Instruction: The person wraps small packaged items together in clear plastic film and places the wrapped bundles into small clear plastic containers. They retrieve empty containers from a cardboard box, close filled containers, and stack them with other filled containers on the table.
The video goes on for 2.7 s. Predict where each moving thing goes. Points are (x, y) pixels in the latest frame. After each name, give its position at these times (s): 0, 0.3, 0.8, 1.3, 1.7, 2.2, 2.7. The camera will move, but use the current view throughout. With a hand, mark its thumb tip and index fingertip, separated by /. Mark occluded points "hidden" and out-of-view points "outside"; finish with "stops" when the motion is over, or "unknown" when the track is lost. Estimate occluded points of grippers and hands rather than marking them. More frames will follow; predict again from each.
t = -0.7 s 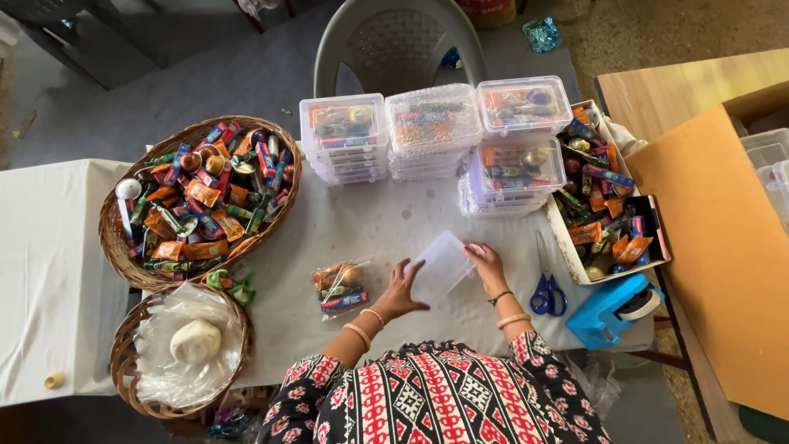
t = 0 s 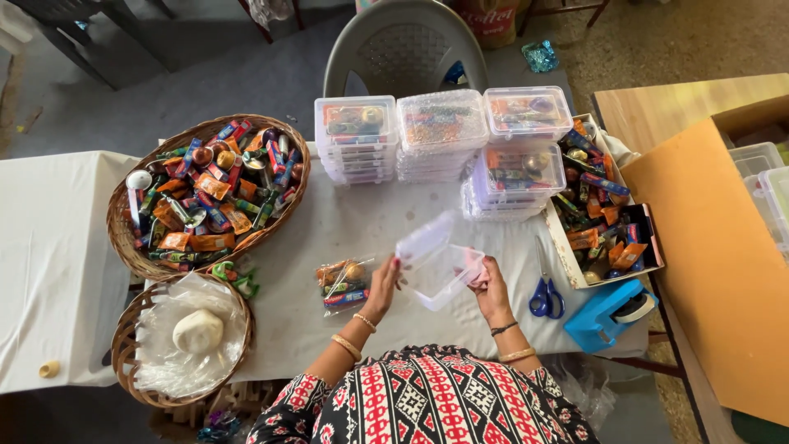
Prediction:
clear plastic container with hinged lid: (439, 263) (413, 263) (424, 282) (414, 286) (397, 254) (397, 263) (393, 256)
small pink wiping cloth: (475, 271) (456, 280) (394, 260) (406, 257) (422, 265) (415, 276) (385, 298)
left hand: (402, 264)/(403, 252) (372, 251)/(385, 252) (389, 265)/(402, 268) (377, 265)/(391, 272) (361, 260)/(372, 254) (361, 260)/(370, 256) (355, 258)/(364, 256)
right hand: (486, 259)/(474, 251) (464, 286)/(459, 279) (398, 287)/(393, 259) (406, 269)/(404, 246) (424, 281)/(418, 270) (418, 288)/(410, 288) (400, 308)/(389, 305)

